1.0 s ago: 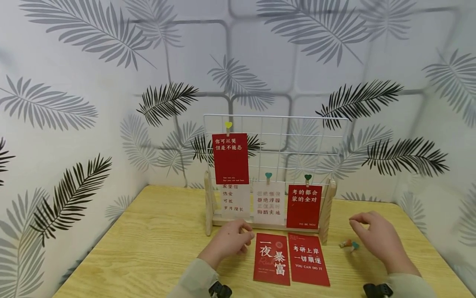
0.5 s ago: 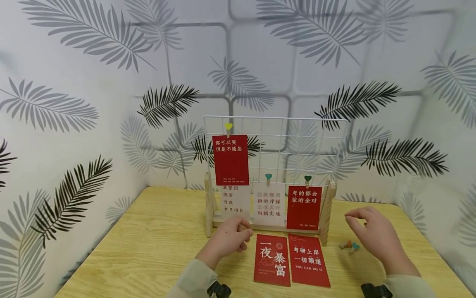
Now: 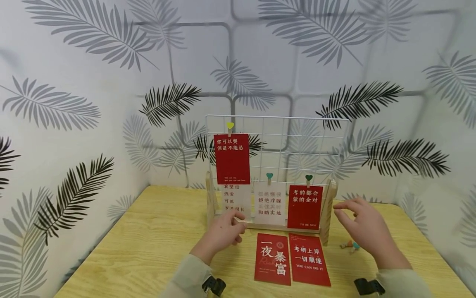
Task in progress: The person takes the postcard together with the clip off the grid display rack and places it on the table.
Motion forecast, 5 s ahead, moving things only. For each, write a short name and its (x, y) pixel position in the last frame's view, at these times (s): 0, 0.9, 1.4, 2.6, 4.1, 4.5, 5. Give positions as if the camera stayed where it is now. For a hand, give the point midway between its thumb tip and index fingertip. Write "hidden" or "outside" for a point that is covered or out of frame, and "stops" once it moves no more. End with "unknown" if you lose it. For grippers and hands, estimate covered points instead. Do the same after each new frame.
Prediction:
left hand: (247, 216) (233, 196) (229, 188) (223, 168) (221, 162) stops
right hand: (327, 204) (301, 184) (289, 170) (242, 132) (231, 128) stops

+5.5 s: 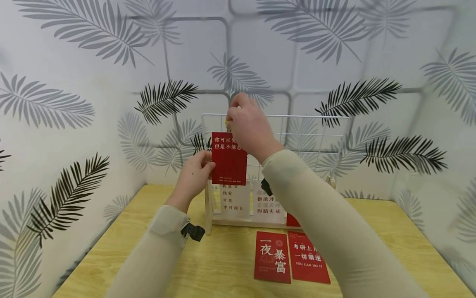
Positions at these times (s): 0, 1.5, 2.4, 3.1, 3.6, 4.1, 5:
red postcard reading 你可以哭 但是不能怂: (229, 159) (230, 172) (231, 187) (230, 208) (231, 223) (230, 231) (228, 237)
yellow heart clip: (228, 123) (242, 140) (254, 158) (270, 180) (288, 198) (314, 215) (355, 231)
left hand: (219, 159) (219, 172) (219, 187) (220, 206) (220, 217) (220, 225) (219, 232)
right hand: (231, 125) (244, 138) (254, 157) (270, 178) (287, 192) (309, 207) (347, 222)

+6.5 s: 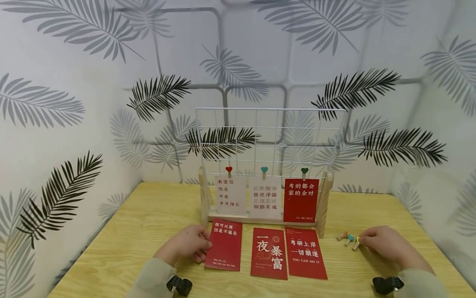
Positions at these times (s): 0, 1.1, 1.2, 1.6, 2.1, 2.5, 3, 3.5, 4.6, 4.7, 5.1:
red postcard reading 你可以哭 但是不能怂: (224, 244) (221, 258) stops
left hand: (215, 236) (216, 229) (218, 227) (222, 219) (233, 212) (242, 208) (260, 207) (278, 203) (287, 200) stops
right hand: (350, 233) (344, 222) (343, 219) (335, 205) (329, 191) (321, 181) (308, 174) (301, 171) stops

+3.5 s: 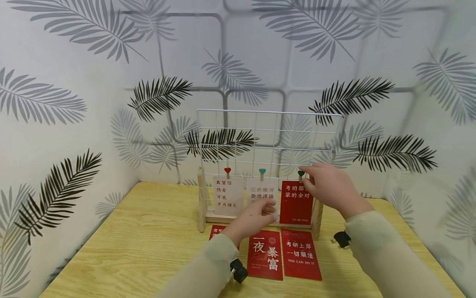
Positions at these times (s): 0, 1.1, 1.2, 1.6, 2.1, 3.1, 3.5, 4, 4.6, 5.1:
red postcard reading 考的都会 蒙的全对: (296, 203) (296, 203) (296, 203) (298, 204) (298, 206) (294, 206) (291, 208) (278, 213) (255, 216) (233, 219)
dark green heart clip: (301, 175) (302, 175) (301, 175) (301, 175) (301, 176) (302, 175) (305, 177) (307, 181) (309, 191) (315, 201)
left hand: (275, 205) (283, 202) (283, 201) (283, 199) (281, 199) (277, 199) (274, 202) (263, 206) (241, 210) (221, 211)
right hand: (297, 173) (296, 172) (296, 172) (297, 172) (297, 172) (298, 171) (301, 173) (304, 176) (305, 184) (311, 194)

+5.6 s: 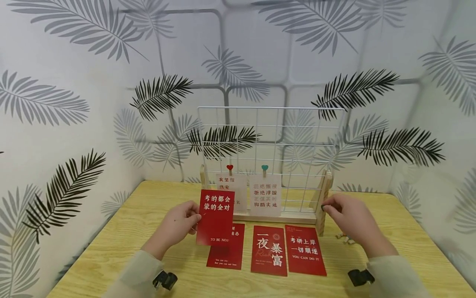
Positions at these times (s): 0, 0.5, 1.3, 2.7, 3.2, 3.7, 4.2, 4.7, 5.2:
red postcard reading 考的都会 蒙的全对: (216, 218) (203, 231) (196, 245) (195, 251) (188, 247) stops
dark green heart clip: (324, 211) (330, 230) (336, 243) (336, 250) stops
left hand: (206, 211) (191, 222) (183, 235) (183, 240) (193, 227) (200, 222) (206, 219) (213, 215) (224, 211)
right hand: (317, 202) (323, 220) (329, 232) (328, 237) (326, 230) (324, 225) (318, 220) (307, 213) (294, 203)

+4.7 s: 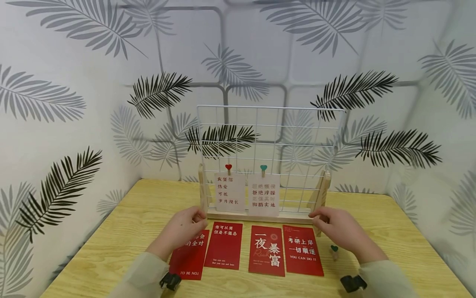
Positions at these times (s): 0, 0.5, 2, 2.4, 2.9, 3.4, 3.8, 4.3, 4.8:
left hand: (211, 215) (222, 211) (251, 192) (252, 191) (251, 191) (249, 190) stops
right hand: (305, 213) (292, 203) (262, 167) stops

